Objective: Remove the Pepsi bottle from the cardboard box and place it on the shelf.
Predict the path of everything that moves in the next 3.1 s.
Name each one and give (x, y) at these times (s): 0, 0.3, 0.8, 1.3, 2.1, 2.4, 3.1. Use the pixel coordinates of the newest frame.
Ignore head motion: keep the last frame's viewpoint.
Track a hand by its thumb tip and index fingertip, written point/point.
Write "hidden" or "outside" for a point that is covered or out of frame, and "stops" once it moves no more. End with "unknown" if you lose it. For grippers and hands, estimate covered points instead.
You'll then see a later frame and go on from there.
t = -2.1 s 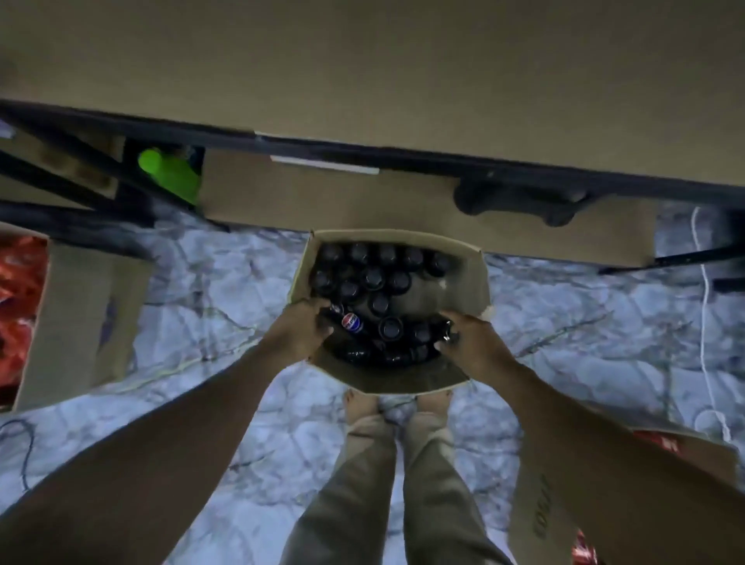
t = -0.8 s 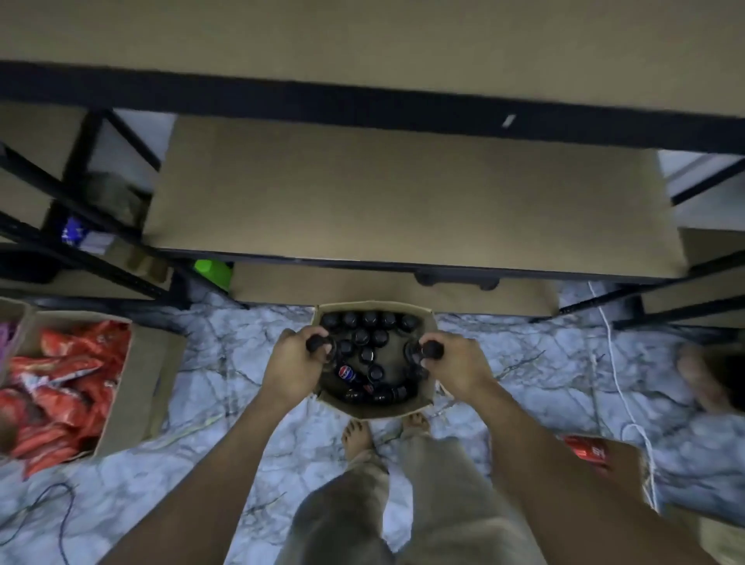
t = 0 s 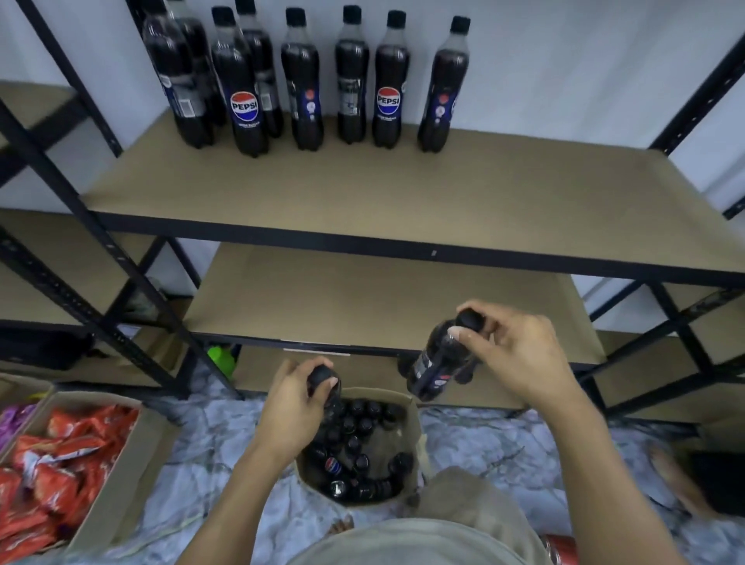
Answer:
Pepsi bottle: (440, 359) (544, 205) (548, 94) (538, 93) (558, 87) stops
Pepsi bottle: (327, 394) (352, 367) (399, 318) (416, 298) (529, 141) (517, 104) (502, 99)
left hand: (330, 378)/(334, 367) (351, 347)/(356, 337) (389, 302)/(392, 291) (407, 278)/(409, 265) (558, 54)/(553, 61) (548, 35)/(533, 42) (527, 43)/(513, 41)
right hand: (452, 333)/(458, 321) (574, 138)/(575, 139) (548, 37)/(550, 38) (538, 47)/(553, 32) (546, 209)/(543, 198) stops

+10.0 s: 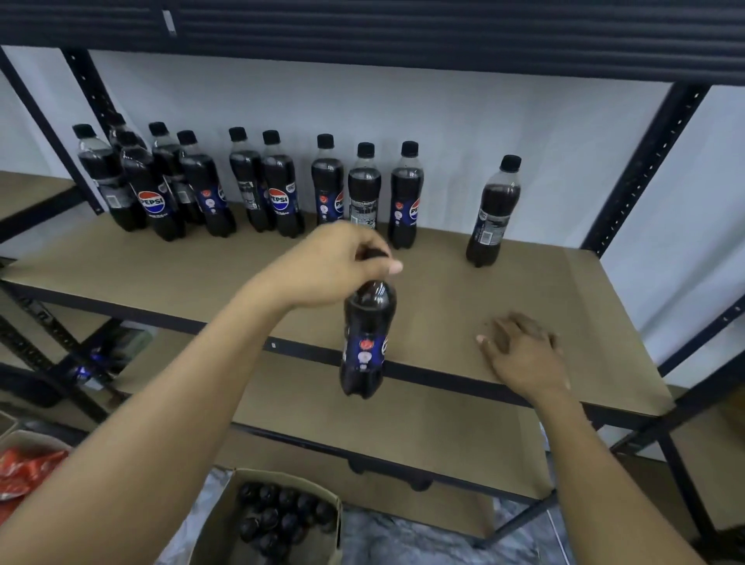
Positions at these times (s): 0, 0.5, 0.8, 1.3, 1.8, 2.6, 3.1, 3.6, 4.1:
Pepsi bottle: (368, 326) (435, 224) (440, 221) stops
Pepsi bottle: (325, 513) (325, 513) (325, 513) (325, 513) (325, 513) (320, 512) (317, 529) outside outside
Pepsi bottle: (249, 529) (249, 529) (249, 529) (249, 529) (249, 529) (247, 526) (237, 536) (206, 530) (156, 521)
left hand: (401, 266)/(393, 269) (466, 171)/(448, 186) (472, 164)/(454, 175) (356, 311)/(350, 288) (249, 395)/(262, 357) (245, 539)/(251, 513) (240, 541)/(244, 532) (209, 536)/(214, 527) (160, 524)/(171, 508)
right hand: (483, 337)/(496, 320) (481, 328)/(497, 311) (478, 325)/(495, 308) (477, 328)/(494, 314) (338, 410)/(364, 382) (304, 526)/(321, 498) (312, 535)/(310, 523) outside/(261, 559) outside

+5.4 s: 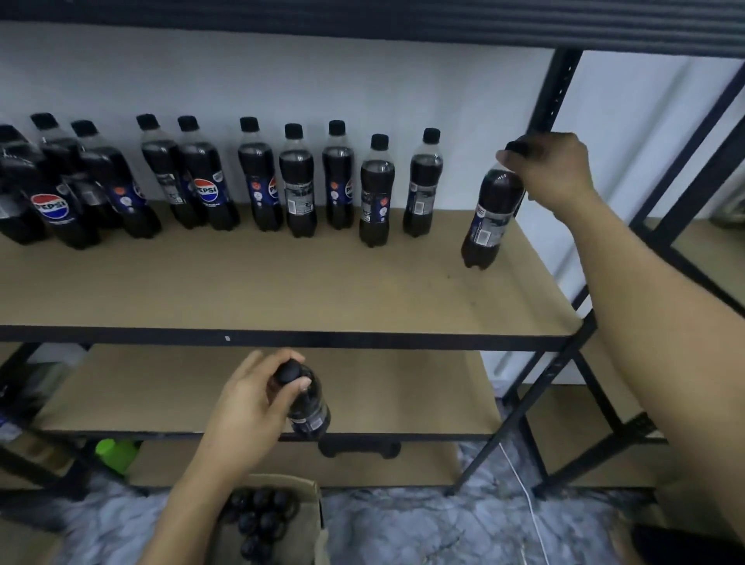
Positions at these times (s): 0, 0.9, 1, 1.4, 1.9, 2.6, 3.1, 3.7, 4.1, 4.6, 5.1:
Pepsi bottle: (494, 210) (488, 188) (488, 188) (488, 188) (488, 188) (488, 188) (488, 188) hidden hidden hidden hidden
Pepsi bottle: (305, 402) (320, 392) (332, 387) (407, 301) (458, 209) (451, 209) stops
left hand: (302, 380)/(305, 365) (326, 366)/(330, 350) (341, 357)/(344, 339) (440, 239)/(438, 236) (488, 158)/(474, 162) (416, 245)/(406, 223) (302, 318)/(299, 299) (163, 530)/(171, 499) outside outside outside
right hand: (501, 149)/(505, 156) (492, 190)/(509, 192) (475, 252)/(485, 250) (481, 294)/(489, 283) (479, 290)/(488, 278) (477, 289)/(486, 277) (451, 308)/(462, 294) (230, 515)/(257, 471) outside/(251, 543) outside/(253, 561) outside

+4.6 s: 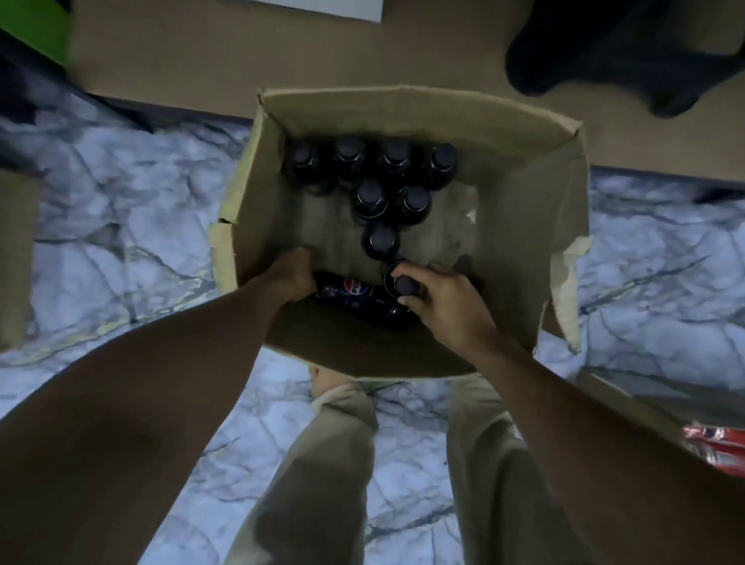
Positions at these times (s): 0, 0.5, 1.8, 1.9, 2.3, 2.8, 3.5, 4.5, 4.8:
left hand: (313, 288)/(315, 253) (319, 300)/(330, 273) unknown

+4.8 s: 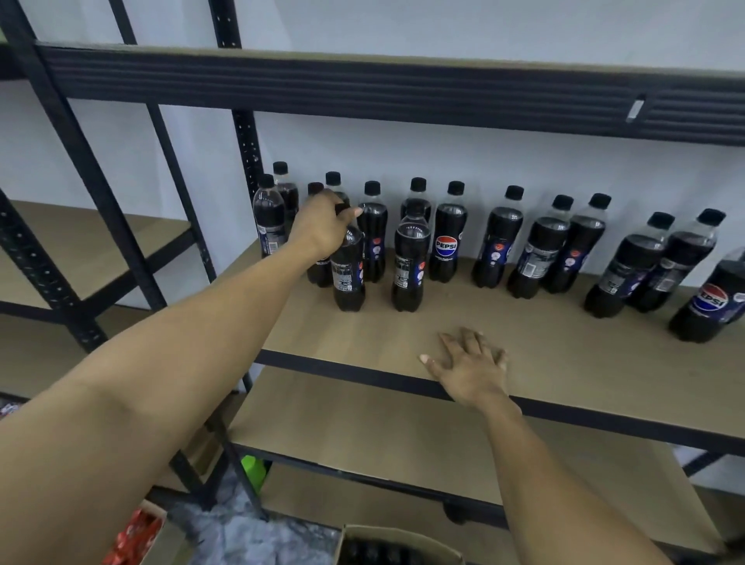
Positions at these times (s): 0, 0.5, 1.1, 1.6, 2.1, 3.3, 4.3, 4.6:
Pepsi bottle: outside outside outside outside (412, 563) outside (643, 502) (661, 367)
Pepsi bottle: outside outside outside outside outside outside (475, 533) (507, 516)
left hand: (358, 207)/(344, 224) (354, 285)/(336, 261) (354, 415)/(344, 375) outside outside outside/(383, 554) (479, 495)/(473, 489) (501, 486)/(498, 469)
right hand: (426, 353)/(443, 332) (427, 354)/(444, 333) (432, 439)/(440, 399) outside/(433, 555) outside/(412, 549) outside/(428, 557) (633, 455)/(635, 438) (703, 283)/(680, 279)

